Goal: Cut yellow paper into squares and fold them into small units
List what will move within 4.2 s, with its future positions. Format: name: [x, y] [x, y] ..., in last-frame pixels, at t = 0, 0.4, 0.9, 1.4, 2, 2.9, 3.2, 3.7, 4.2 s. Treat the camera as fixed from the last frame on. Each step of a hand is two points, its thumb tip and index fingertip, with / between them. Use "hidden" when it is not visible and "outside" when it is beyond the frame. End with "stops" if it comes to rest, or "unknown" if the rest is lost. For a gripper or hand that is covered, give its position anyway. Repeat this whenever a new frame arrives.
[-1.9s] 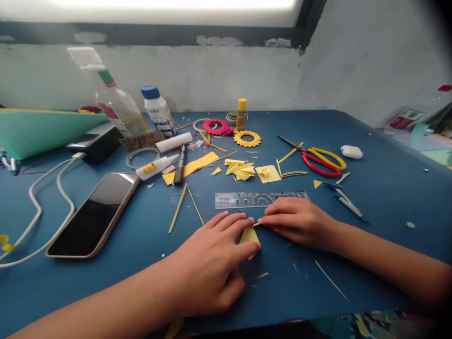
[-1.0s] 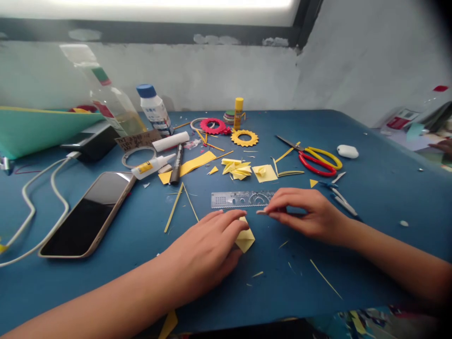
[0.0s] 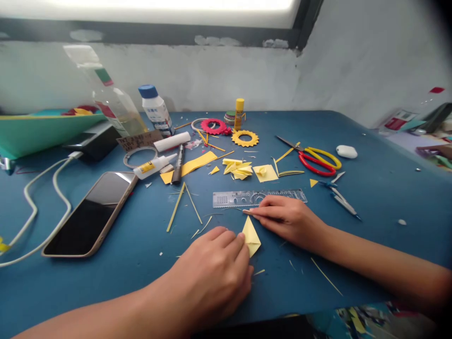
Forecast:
folded yellow paper piece: [251, 236] [249, 241] [249, 234] [254, 236] [254, 237] [254, 236] [257, 233] [258, 242] [258, 244]
wooden craft stick: [251, 213] [251, 225] [268, 209] [264, 208] [264, 208] [264, 208] hidden hidden hidden
left hand: [254, 268]/[248, 264] [235, 237]/[250, 224] [255, 247]/[245, 225] [252, 245]/[251, 239] [251, 246]/[254, 241] [250, 241]/[261, 239] [249, 253]/[266, 251] [256, 268]/[259, 278] [254, 269]/[259, 284]
right hand: [260, 217]/[247, 213] [260, 239]/[249, 234] [275, 212]/[267, 213] [265, 231]/[255, 228] [265, 231]/[255, 227] [266, 218]/[257, 216] [265, 219]/[256, 219] [265, 225]/[259, 226] [266, 227]/[261, 230]

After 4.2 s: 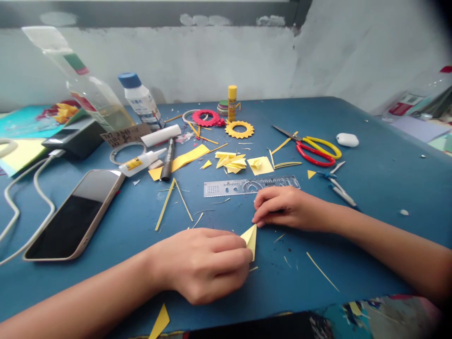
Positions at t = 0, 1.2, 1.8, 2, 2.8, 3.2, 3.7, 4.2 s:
left hand: [243, 270]/[249, 284] [243, 261]/[258, 257] [243, 255]/[257, 248] [243, 257]/[256, 248] [245, 255]/[256, 244] [246, 256]/[257, 244] stops

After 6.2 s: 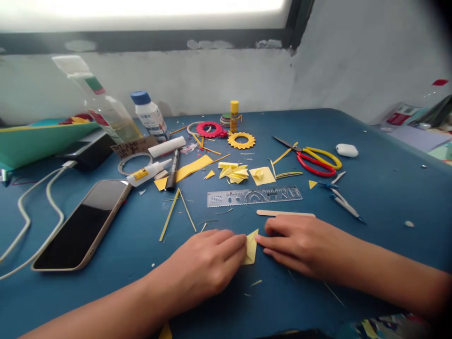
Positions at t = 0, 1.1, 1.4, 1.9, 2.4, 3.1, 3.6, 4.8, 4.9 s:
folded yellow paper piece: [251, 249] [251, 253] [251, 251] [251, 251] [251, 254] [247, 237] [243, 235] [257, 234] [258, 235]
left hand: [243, 259]/[245, 257] [247, 257]/[250, 253] [247, 258]/[251, 254] [246, 259]/[255, 253] [244, 266]/[256, 255] [244, 246]/[250, 242] [234, 234]/[243, 233] [233, 231]/[241, 225] [233, 233]/[241, 227]
right hand: [268, 250]/[258, 247] [272, 259]/[256, 254] [271, 262]/[255, 254] [273, 262]/[254, 253] [271, 264]/[254, 253] [259, 246]/[250, 238] [249, 234]/[246, 225] [273, 225]/[263, 228] [274, 225]/[263, 228]

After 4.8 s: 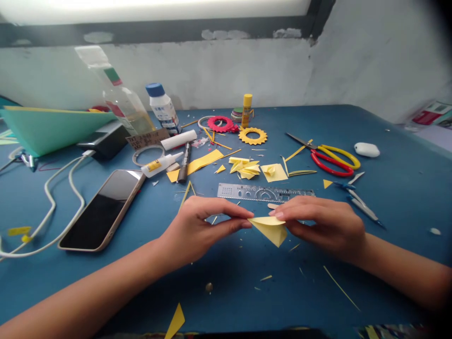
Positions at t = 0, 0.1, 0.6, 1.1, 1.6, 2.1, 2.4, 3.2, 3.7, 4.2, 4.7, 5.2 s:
folded yellow paper piece: [271, 229] [272, 230] [272, 230] [276, 228] [274, 229] [268, 231] [268, 239] [270, 242] [276, 254] [272, 252] [258, 232] [252, 221]
left hand: [247, 225]/[255, 219] [246, 226]/[255, 221] [246, 226]/[257, 223] [249, 228]/[256, 223] [256, 230]/[258, 227] [258, 230]/[260, 228] [259, 232]/[263, 235] [262, 235]/[266, 238] [263, 235]/[262, 246] [272, 245]/[263, 250] [255, 232]/[252, 230] [256, 211]/[245, 205]
right hand: [288, 221]/[277, 223] [288, 221]/[278, 223] [284, 223]/[277, 222] [275, 217]/[273, 219] [278, 217]/[275, 219] [277, 228]/[268, 224] [275, 239]/[251, 229] [269, 233]/[263, 235] [264, 234]/[268, 245] [262, 233]/[260, 238] [266, 227]/[265, 221] [264, 237]/[248, 223]

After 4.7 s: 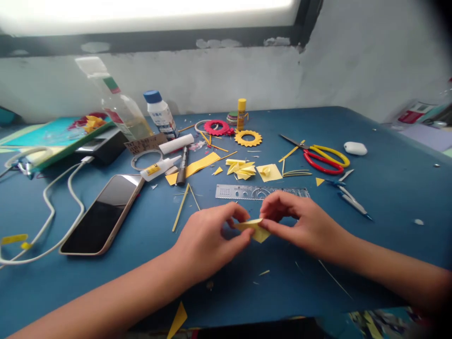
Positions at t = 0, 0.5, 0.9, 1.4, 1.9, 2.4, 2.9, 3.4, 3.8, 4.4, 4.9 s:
folded yellow paper piece: [255, 229] [249, 218] [248, 216] [246, 213] [242, 209] [243, 212] [240, 211] [241, 211] [240, 211] [241, 212] [244, 212]
left hand: [252, 229]/[249, 227] [252, 209]/[242, 203] [246, 211]/[240, 199] [239, 207]/[241, 206] [233, 204]/[240, 206] [227, 212]/[236, 210] [212, 209]/[220, 207] [223, 210]/[228, 208] [215, 210]/[223, 208] [220, 216]/[227, 213] [227, 222]/[235, 213]
right hand: [262, 224]/[261, 218] [261, 234]/[245, 221] [265, 219]/[258, 222] [247, 204]/[240, 204] [250, 206]/[243, 206] [253, 211]/[243, 209] stops

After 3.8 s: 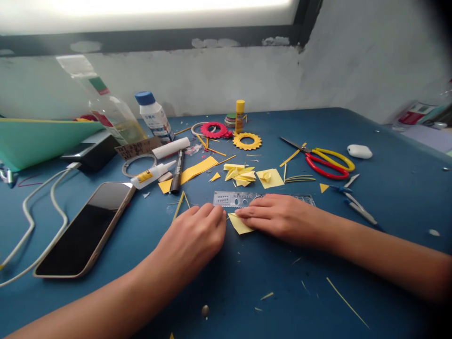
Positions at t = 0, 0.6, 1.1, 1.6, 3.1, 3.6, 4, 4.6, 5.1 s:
folded yellow paper piece: [240, 223] [241, 224] [244, 224] [243, 223] [243, 224] [245, 223] [244, 222] [246, 219] [251, 224]
left hand: [212, 223]/[221, 219] [218, 229]/[225, 224] [225, 236]/[235, 224] [223, 240]/[235, 221] [229, 231]/[235, 224] [223, 233]/[232, 218] [223, 225]/[222, 221] [243, 228]/[241, 231] [244, 239]/[250, 238]
right hand: [254, 223]/[242, 223] [255, 222]/[243, 221] [255, 223]/[243, 221] [256, 223]/[244, 222] [256, 222]/[245, 224] [264, 221]/[256, 226] [268, 232]/[256, 230] [254, 230]/[246, 225] [263, 228]/[257, 231]

